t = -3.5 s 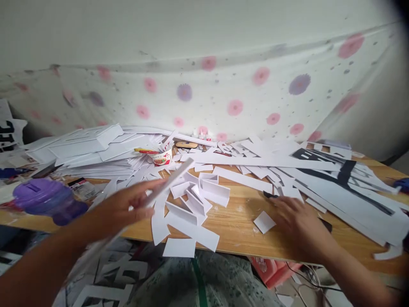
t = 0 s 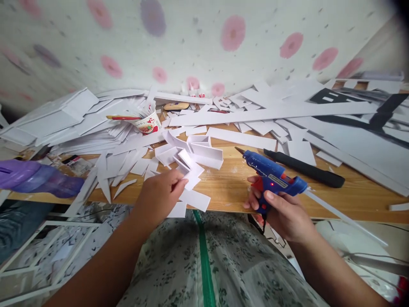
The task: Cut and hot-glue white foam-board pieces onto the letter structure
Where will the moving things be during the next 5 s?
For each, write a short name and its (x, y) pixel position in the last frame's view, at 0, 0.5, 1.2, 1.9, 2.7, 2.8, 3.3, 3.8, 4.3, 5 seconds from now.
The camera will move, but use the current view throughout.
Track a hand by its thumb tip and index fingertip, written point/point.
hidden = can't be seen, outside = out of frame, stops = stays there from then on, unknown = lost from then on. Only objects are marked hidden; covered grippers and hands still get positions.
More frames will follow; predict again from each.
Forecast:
small white foam-board square: (191, 179) (190, 181) (190, 181) (191, 181) (191, 180) (191, 181) (199, 186) (192, 182) stops
left hand: (184, 180)/(180, 186) (187, 179)/(180, 187) (187, 179)/(181, 186) (188, 178)/(181, 186) (188, 179)/(182, 186) (189, 179)/(182, 187) (194, 184)/(193, 182) (190, 180)/(186, 179) (189, 177)/(186, 181) (188, 177)/(186, 179)
right hand: (264, 192)/(250, 181) (268, 195)/(256, 189) (266, 197)/(253, 190) (266, 198)/(254, 190) (266, 198)/(256, 196) (266, 198)/(254, 190) (266, 199)/(252, 188) (266, 199)/(252, 189) (265, 199)/(250, 184) (266, 200)/(252, 192)

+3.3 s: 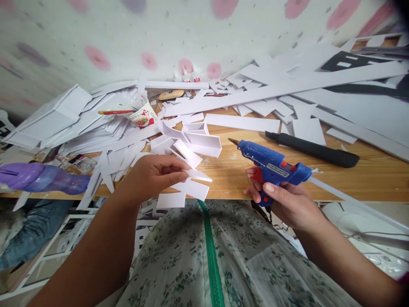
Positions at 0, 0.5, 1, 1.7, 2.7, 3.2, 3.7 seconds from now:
small white foam-board square: (198, 176) (191, 172) (191, 173) (191, 173) (183, 181) (148, 207) (140, 214)
blue hot glue gun: (272, 164) (273, 163) (272, 164) (272, 164) (273, 182) (228, 224) (220, 231)
left hand: (187, 174)/(188, 172) (185, 170)/(181, 169) (184, 168)/(181, 172) (184, 167)/(182, 170) (177, 184)/(179, 185) (143, 232)/(144, 240) (130, 244)/(131, 243)
right hand: (264, 185)/(250, 174) (264, 184)/(250, 175) (263, 184)/(248, 170) (264, 186)/(251, 178) (257, 200)/(247, 191) (219, 253)/(219, 244) (207, 260)/(212, 252)

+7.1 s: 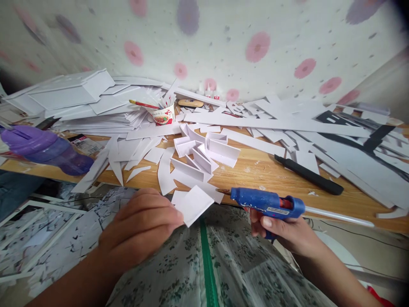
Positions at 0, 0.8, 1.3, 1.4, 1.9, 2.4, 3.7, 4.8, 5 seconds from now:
small white foam-board square: hidden (184, 195) (183, 196) (182, 195) (181, 193) (180, 193) (206, 189) (214, 170) (214, 171)
blue hot glue gun: (267, 204) (254, 208) (253, 209) (253, 208) (255, 210) (256, 213) (285, 189) (284, 183) (285, 183)
right hand: (259, 221)/(254, 224) (239, 227)/(241, 226) (239, 228)/(244, 228) (239, 228)/(243, 229) (242, 228)/(249, 228) (245, 233)/(246, 232) (272, 200)/(263, 199) (277, 194)/(266, 194) (277, 194)/(266, 193)

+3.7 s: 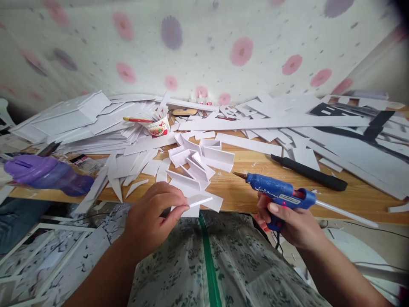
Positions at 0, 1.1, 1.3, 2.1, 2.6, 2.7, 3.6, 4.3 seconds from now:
small white foam-board square: (197, 201) (209, 179) (209, 180) (209, 179) (208, 180) (209, 180) (207, 179) (191, 185)
blue hot glue gun: (280, 193) (280, 186) (281, 186) (280, 187) (280, 186) (280, 186) (281, 187) (268, 190)
left hand: (183, 203)/(184, 208) (206, 176)/(205, 176) (206, 177)/(205, 176) (203, 176)/(203, 177) (201, 176)/(202, 177) (201, 176)/(202, 177) (202, 178)/(203, 178) (191, 187)/(190, 182)
right hand: (267, 206)/(260, 205) (273, 199)/(263, 199) (273, 199)/(263, 198) (273, 199)/(263, 198) (273, 199)/(263, 199) (273, 199)/(263, 199) (273, 200)/(264, 200) (257, 201)/(254, 203)

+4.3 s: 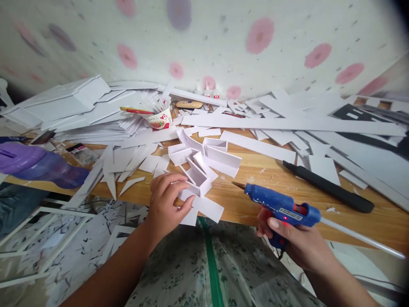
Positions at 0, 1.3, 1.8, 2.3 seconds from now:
small white foam-board square: (190, 191) (180, 197) stops
blue hot glue gun: (281, 207) (225, 229) stops
left hand: (190, 192)/(190, 188) (171, 189)/(174, 179) stops
right hand: (267, 220)/(262, 219) (228, 236)/(225, 235) (225, 235)/(228, 236) (224, 234)/(225, 233)

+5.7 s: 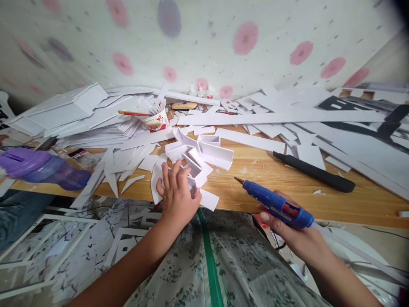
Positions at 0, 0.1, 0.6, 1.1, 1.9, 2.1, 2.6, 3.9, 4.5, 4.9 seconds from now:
blue hot glue gun: (278, 205) (278, 204) (277, 205) (273, 206) (215, 215) (214, 215) (215, 215) (273, 206) (276, 201) (275, 202)
left hand: (193, 189)/(190, 171) (194, 190)/(189, 171) (194, 188)/(190, 171) (188, 191)/(183, 170) (161, 198)/(162, 193) (162, 199)/(163, 194) (162, 199)/(163, 195) (198, 191)/(183, 164) (194, 188)/(184, 165) (194, 187)/(184, 164)
right hand: (261, 214)/(263, 213) (261, 214)/(264, 215) (260, 214)/(264, 216) (256, 215)/(260, 216) (219, 220)/(219, 223) (223, 224)/(220, 222) (224, 224)/(219, 221) (253, 211)/(257, 212) (256, 209)/(264, 214) (256, 209)/(260, 212)

